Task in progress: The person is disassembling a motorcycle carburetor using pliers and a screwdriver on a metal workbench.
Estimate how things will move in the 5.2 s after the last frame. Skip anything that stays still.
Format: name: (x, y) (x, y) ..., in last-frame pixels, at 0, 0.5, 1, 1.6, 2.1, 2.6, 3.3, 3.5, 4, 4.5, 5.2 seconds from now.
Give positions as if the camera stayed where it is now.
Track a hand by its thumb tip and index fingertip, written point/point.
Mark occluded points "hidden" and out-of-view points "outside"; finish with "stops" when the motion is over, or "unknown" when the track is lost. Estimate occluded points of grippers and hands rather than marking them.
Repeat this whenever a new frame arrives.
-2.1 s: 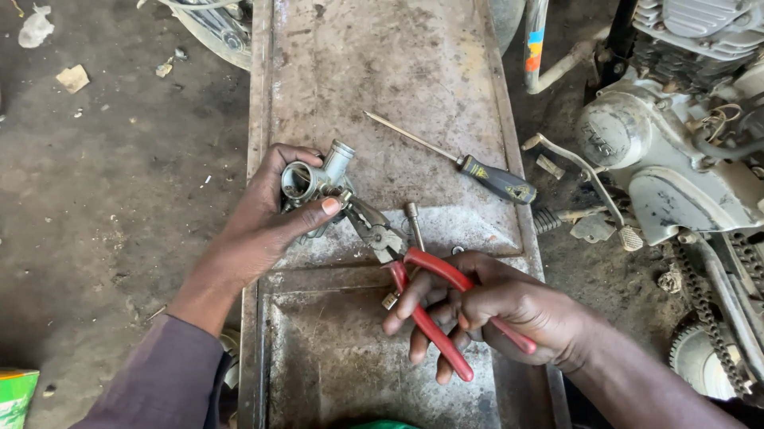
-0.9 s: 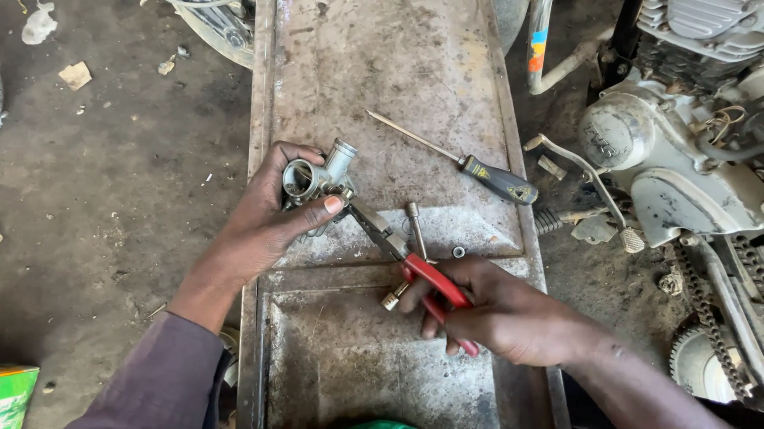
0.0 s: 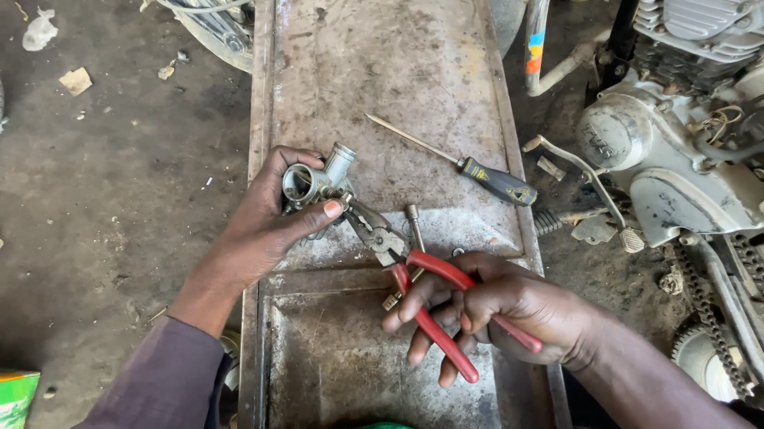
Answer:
right hand: (477, 329)/(403, 329) (431, 341)/(402, 334) (453, 328)/(405, 327) (473, 325)/(416, 317) (449, 331)/(396, 325) (441, 334)/(403, 329) (441, 330)/(411, 332) (427, 330)/(400, 323) (472, 334)/(407, 330) (433, 333)/(403, 329) (429, 339)/(398, 335)

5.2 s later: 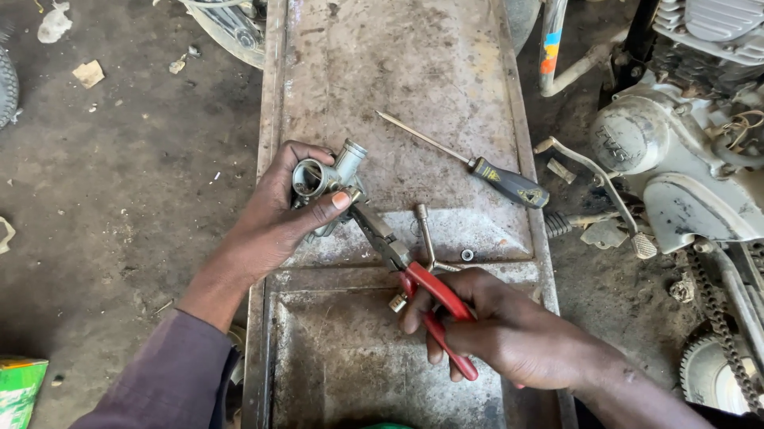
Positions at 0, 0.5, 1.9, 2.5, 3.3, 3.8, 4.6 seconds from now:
left hand: (346, 197)/(333, 170) (351, 209)/(333, 169) stops
right hand: (438, 340)/(407, 335) (477, 329)/(427, 329) (482, 322)/(433, 327) (484, 322)/(421, 324) (485, 307)/(433, 314) (473, 331)/(419, 323) (478, 332)/(421, 326)

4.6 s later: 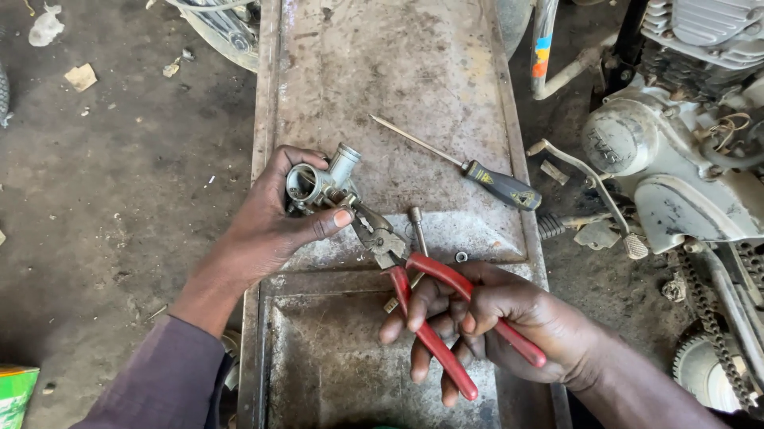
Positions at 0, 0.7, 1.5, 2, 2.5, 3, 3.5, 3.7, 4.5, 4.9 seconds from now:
right hand: (471, 333)/(415, 328) (473, 327)/(415, 325) (455, 334)/(412, 330) (478, 325)/(420, 322) (440, 343)/(411, 331) (477, 319)/(417, 318) (462, 343)/(405, 335) (475, 327)/(419, 322) (471, 335)/(414, 328) (469, 339)/(420, 331)

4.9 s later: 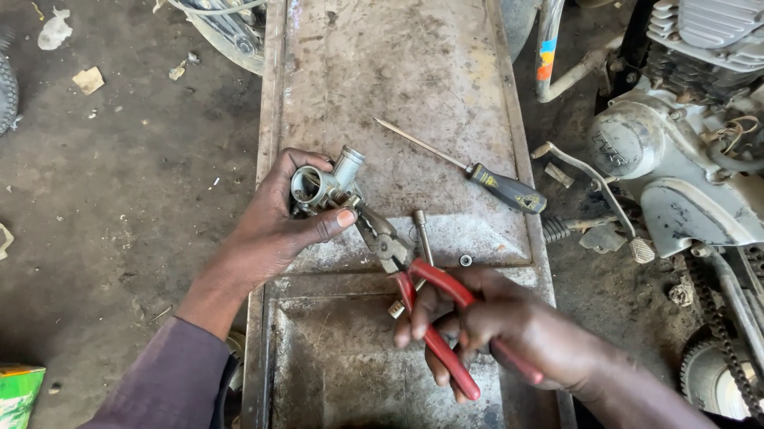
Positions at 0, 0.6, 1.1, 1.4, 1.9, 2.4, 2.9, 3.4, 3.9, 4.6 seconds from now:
right hand: (473, 344)/(423, 335) (481, 321)/(427, 319) (470, 342)/(407, 338) (481, 323)/(425, 326) (466, 345)/(411, 341) (479, 323)/(425, 331) (477, 332)/(418, 335) (446, 349)/(411, 341) (486, 315)/(434, 322) (485, 332)/(425, 334)

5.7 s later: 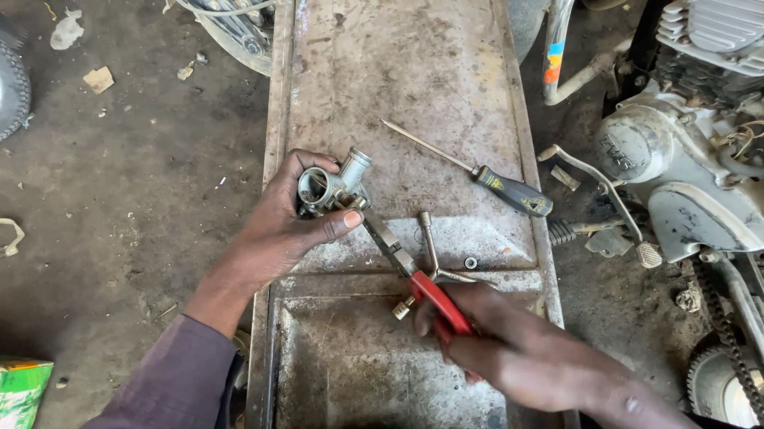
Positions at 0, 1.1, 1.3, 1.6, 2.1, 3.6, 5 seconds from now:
red-handled pliers: (421, 281) (423, 279) (425, 279) (428, 279) (459, 242) (404, 169) (404, 169)
small brass carburetor screw: (359, 204) (362, 205) (364, 204) (364, 204) (362, 202) (390, 184) (433, 156)
left hand: (354, 218)/(338, 176) (357, 217)/(339, 176) (360, 214)/(341, 175) (355, 207)/(340, 175) (352, 203)/(339, 176) (347, 201)/(336, 175) (352, 219)/(328, 172)
right hand: (454, 347)/(416, 337) (481, 349)/(420, 338) (475, 352)/(417, 340) (481, 349)/(422, 340) (482, 316)/(467, 314) (383, 202)/(393, 203) (443, 164)/(434, 153)

